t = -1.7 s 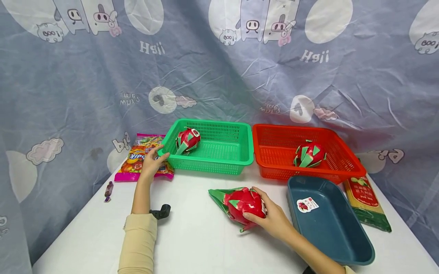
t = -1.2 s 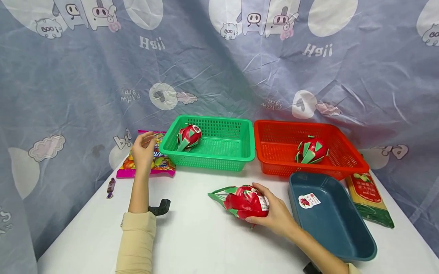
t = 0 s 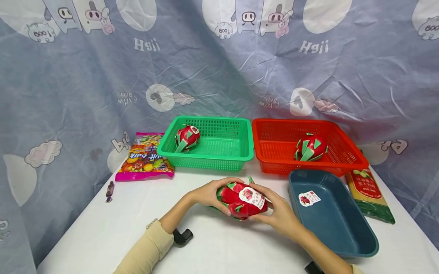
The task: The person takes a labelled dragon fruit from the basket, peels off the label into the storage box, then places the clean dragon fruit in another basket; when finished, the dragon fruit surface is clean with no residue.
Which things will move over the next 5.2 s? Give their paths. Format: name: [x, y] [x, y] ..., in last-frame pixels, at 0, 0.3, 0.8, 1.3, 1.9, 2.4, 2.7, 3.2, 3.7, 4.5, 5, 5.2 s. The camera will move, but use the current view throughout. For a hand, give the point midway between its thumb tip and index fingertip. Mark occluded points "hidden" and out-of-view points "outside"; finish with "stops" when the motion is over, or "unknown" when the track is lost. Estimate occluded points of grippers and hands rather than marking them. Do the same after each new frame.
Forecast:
red dragon fruit with green leaves: [242, 200] [243, 187] [237, 183] [235, 185] [237, 186] [236, 183] [236, 182] [238, 179] [239, 177] [226, 165] stops
white and red fruit label sticker: [252, 198] [254, 186] [250, 187] [249, 193] [248, 194] [247, 189] [249, 186] [249, 183] [244, 188] [323, 195] [314, 211] [313, 210]
left hand: [242, 198] [243, 188] [237, 187] [235, 190] [236, 190] [236, 187] [239, 185] [239, 183] [239, 180] [227, 170] stops
right hand: [255, 202] [267, 191] [266, 186] [266, 190] [267, 190] [263, 180] [265, 181] [264, 180] [262, 191] [329, 191] [316, 208] [314, 211]

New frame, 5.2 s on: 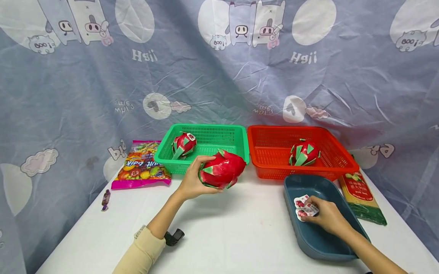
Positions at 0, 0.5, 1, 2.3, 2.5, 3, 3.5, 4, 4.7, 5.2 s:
red dragon fruit with green leaves: [222, 170] [222, 170] [222, 169] [223, 169] [224, 169] [228, 163] [284, 134] [303, 150] [311, 153] [314, 152]
left hand: [223, 174] [224, 174] [223, 173] [223, 172] [224, 173] [229, 166] [284, 136] [307, 149] [313, 152] [310, 153]
right hand: [309, 213] [311, 211] [312, 206] [338, 176] [353, 155] [354, 163] stops

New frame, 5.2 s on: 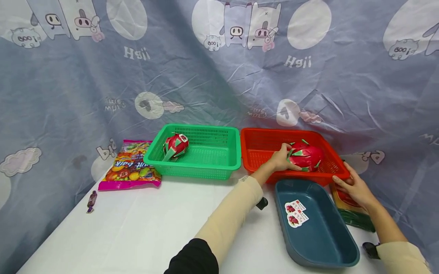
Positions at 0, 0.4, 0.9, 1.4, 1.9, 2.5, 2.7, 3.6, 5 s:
red dragon fruit with green leaves: [306, 157] [311, 159] [310, 164] stops
red dragon fruit with green leaves: [176, 145] [176, 145] [176, 145] [176, 145] [176, 145] [176, 145] [176, 145] [174, 148] [235, 210]
white and red fruit label sticker: [183, 138] [183, 138] [183, 138] [183, 138] [183, 138] [183, 138] [183, 138] [180, 139] [234, 190]
left hand: [302, 157] [307, 159] [308, 160] [203, 133] [158, 150] [160, 155] stops
right hand: [346, 170] [346, 170] [346, 170] [343, 170] [294, 135] [200, 122] [194, 123] [183, 139] [239, 200]

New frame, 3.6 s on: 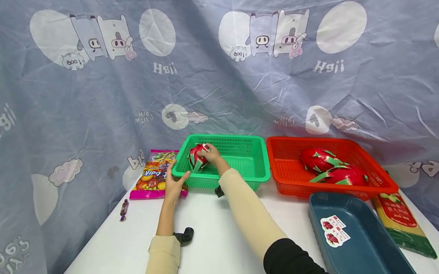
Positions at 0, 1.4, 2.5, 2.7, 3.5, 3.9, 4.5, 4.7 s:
red dragon fruit with green leaves: [200, 157] [270, 227] [267, 250] [262, 251] [253, 244] [253, 242] [260, 233] [259, 232]
white and red fruit label sticker: [205, 148] [267, 205] [271, 232] [269, 234] [264, 234] [263, 231] [268, 222] [267, 223]
left hand: [188, 166] [187, 166] [187, 166] [187, 166] [187, 166] [179, 162] [250, 203] [258, 219]
right hand: [208, 148] [273, 215] [281, 249] [276, 249] [267, 243] [270, 238] [279, 226] [279, 226]

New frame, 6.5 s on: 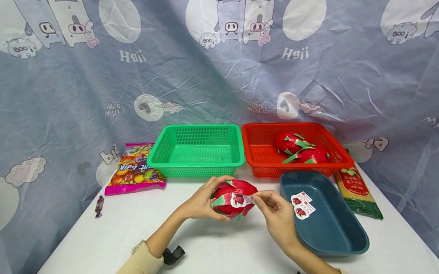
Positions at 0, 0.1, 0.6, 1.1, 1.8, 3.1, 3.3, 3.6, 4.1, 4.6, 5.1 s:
red dragon fruit with green leaves: [233, 199] [233, 199] [216, 186] [212, 177] [210, 174] [206, 173] [207, 172] [206, 172] [209, 173] [229, 150] [285, 113]
white and red fruit label sticker: [241, 200] [240, 200] [260, 202] [311, 216] [308, 219] [308, 219] [309, 219] [308, 222] stops
left hand: [236, 199] [236, 199] [221, 187] [214, 177] [210, 173] [205, 170] [206, 170] [206, 170] [209, 172] [232, 148] [288, 112]
right hand: [258, 197] [258, 198] [282, 195] [317, 203] [312, 220] [307, 214] [307, 216] [312, 205] [355, 143] [349, 158] [351, 159]

